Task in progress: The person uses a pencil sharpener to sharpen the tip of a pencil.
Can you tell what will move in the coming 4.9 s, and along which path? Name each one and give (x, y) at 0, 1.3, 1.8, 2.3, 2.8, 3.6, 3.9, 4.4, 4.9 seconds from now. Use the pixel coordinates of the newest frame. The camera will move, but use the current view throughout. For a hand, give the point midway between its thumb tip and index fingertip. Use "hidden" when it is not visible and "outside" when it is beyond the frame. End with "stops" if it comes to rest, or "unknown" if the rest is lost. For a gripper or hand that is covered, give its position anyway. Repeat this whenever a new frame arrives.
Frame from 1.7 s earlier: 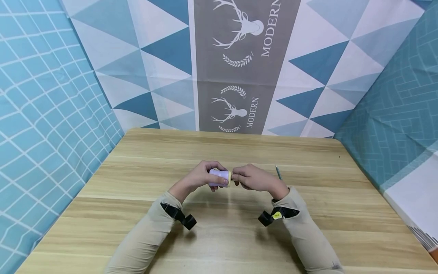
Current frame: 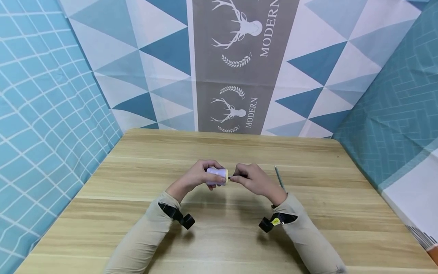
black pencil: (242, 177) (241, 174) (241, 173) (242, 174) (242, 177) (243, 177) (244, 178) (252, 175) (275, 167)
right hand: (229, 181) (228, 177) (231, 178) (229, 178) (230, 179) (230, 182) (233, 182) (246, 178) (268, 167)

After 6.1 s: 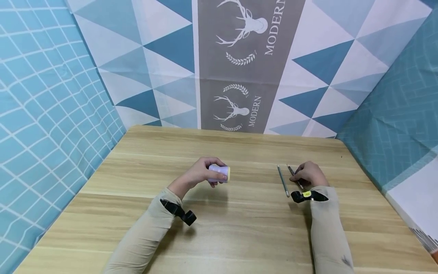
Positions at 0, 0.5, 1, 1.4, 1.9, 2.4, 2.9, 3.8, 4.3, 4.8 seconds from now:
green pencil: (283, 180) (283, 180) (283, 181) (281, 182) (271, 168) (248, 187) (244, 181) (242, 183) (249, 184) (249, 188)
right hand: (291, 181) (292, 179) (277, 179) (276, 181) (266, 168) (246, 177) (232, 175) (230, 180) (234, 179) (234, 181)

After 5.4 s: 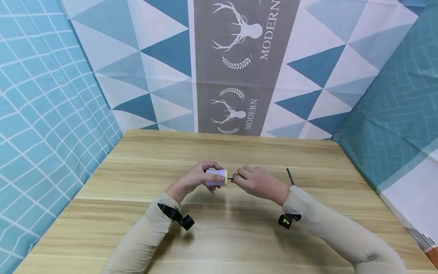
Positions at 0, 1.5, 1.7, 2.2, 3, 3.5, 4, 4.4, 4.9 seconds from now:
purple pencil sharpener: (216, 177) (219, 180) (218, 179) (218, 178) (218, 179) (218, 179) (221, 185) (221, 183) (219, 180)
left hand: (220, 177) (222, 181) (222, 178) (221, 178) (221, 181) (222, 180) (224, 187) (224, 186) (222, 180)
right hand: (231, 180) (232, 184) (235, 179) (236, 180) (232, 184) (234, 179) (233, 191) (234, 191) (233, 182)

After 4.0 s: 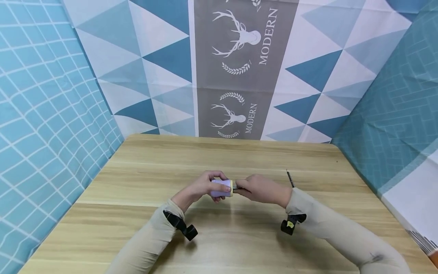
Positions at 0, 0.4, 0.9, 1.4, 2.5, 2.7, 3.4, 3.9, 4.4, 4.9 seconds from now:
purple pencil sharpener: (222, 188) (221, 186) (219, 182) stops
green pencil: (245, 189) (246, 189) (244, 183) (241, 183) stops
left hand: (225, 190) (224, 189) (223, 183) stops
right hand: (234, 194) (234, 193) (233, 185) (229, 188) (235, 183) (233, 183) (235, 183) (234, 184) (232, 183) (231, 186)

